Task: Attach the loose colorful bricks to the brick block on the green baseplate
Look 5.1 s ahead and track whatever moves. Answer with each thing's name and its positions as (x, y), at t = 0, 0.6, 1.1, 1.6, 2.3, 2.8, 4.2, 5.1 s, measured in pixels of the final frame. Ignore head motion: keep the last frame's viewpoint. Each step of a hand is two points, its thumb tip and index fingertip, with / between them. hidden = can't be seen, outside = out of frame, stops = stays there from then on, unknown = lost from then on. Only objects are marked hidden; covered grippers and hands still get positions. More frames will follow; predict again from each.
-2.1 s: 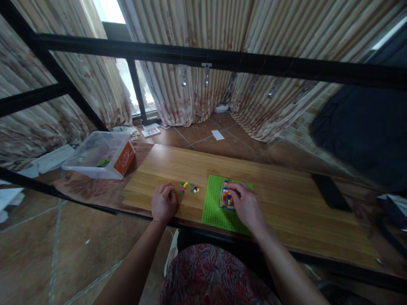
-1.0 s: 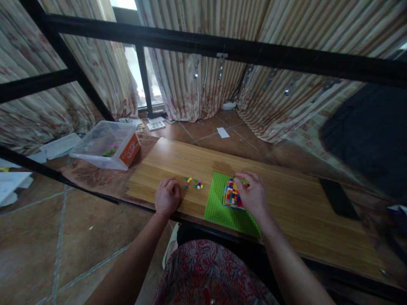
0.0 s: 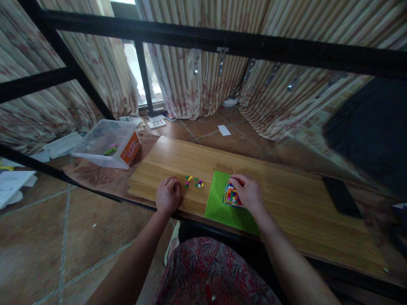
right hand: (231, 179)/(229, 179) (227, 177)/(222, 176) (202, 184)/(196, 184) (201, 187)/(197, 188) (240, 187)/(235, 184) (235, 183)/(230, 185) (239, 185)/(236, 186) (235, 184)/(235, 184)

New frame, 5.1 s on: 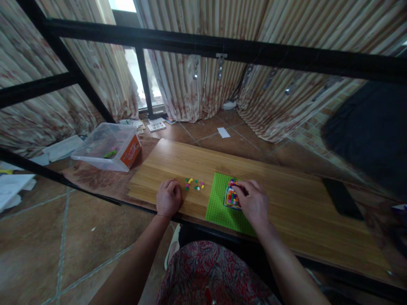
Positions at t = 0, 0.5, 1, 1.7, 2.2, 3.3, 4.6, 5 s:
right hand: (235, 186)/(235, 186) (234, 180)/(233, 181) (233, 181)/(231, 182) (205, 189)/(198, 189) (204, 193)/(198, 193) (236, 184)/(234, 184) (250, 183)/(245, 180) (202, 194)/(198, 195)

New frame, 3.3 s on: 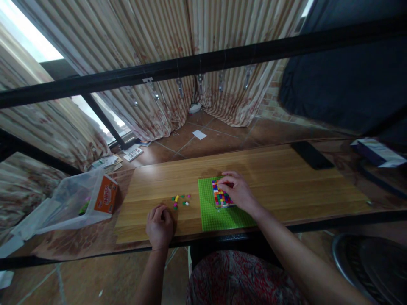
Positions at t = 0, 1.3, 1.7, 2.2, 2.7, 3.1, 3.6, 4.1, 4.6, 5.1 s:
white brick: (187, 204) (187, 204) (187, 204) (199, 199) (212, 193) (224, 187) (219, 184) (220, 184) hidden hidden
right hand: (219, 185)/(218, 185) (227, 181)/(223, 179) (192, 209)/(189, 211) (188, 205)/(187, 206) (202, 217)/(197, 220) (228, 192)/(221, 191) (223, 185)/(218, 186) (225, 184)/(220, 185) (221, 181)/(221, 178) (220, 181)/(219, 181)

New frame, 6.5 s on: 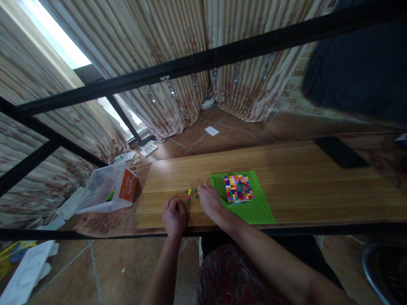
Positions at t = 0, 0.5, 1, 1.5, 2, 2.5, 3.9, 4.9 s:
pink brick: (218, 190) (229, 190) (233, 179) (233, 179) hidden hidden hidden hidden
green brick: (197, 197) (197, 197) (197, 197) (197, 197) (197, 197) (197, 197) hidden (240, 180)
right hand: (201, 193)/(198, 194) (232, 191)/(225, 191) (237, 180)/(233, 180) (236, 179)/(233, 180) (241, 177)/(241, 175) (236, 177)/(236, 175) (198, 196)/(195, 197) (240, 179)/(239, 178)

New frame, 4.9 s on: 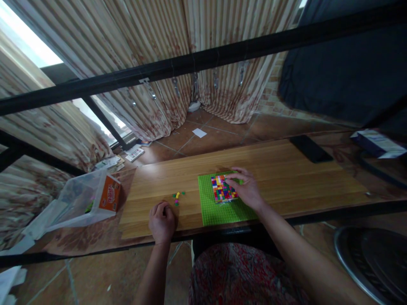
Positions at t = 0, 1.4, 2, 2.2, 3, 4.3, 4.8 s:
green brick: (184, 193) (184, 193) (184, 193) (184, 195) hidden (229, 179) (230, 179)
right hand: (226, 179)/(225, 178) (225, 180)/(226, 172) (191, 200)/(186, 199) (185, 196)/(183, 196) (214, 196)/(209, 196) (229, 177)/(231, 177) (231, 178)/(233, 174)

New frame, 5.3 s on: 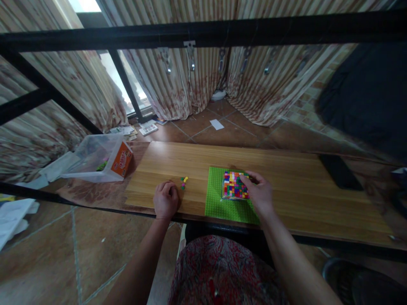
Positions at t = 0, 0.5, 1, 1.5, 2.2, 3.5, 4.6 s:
green brick: (183, 188) (183, 188) (183, 188) hidden hidden (246, 176) hidden
left hand: (173, 188)/(176, 187) (173, 188)/(177, 188) (173, 188)/(177, 188) (173, 188)/(178, 188) (173, 188)/(177, 187) (173, 187)/(176, 186) (182, 184)/(179, 179)

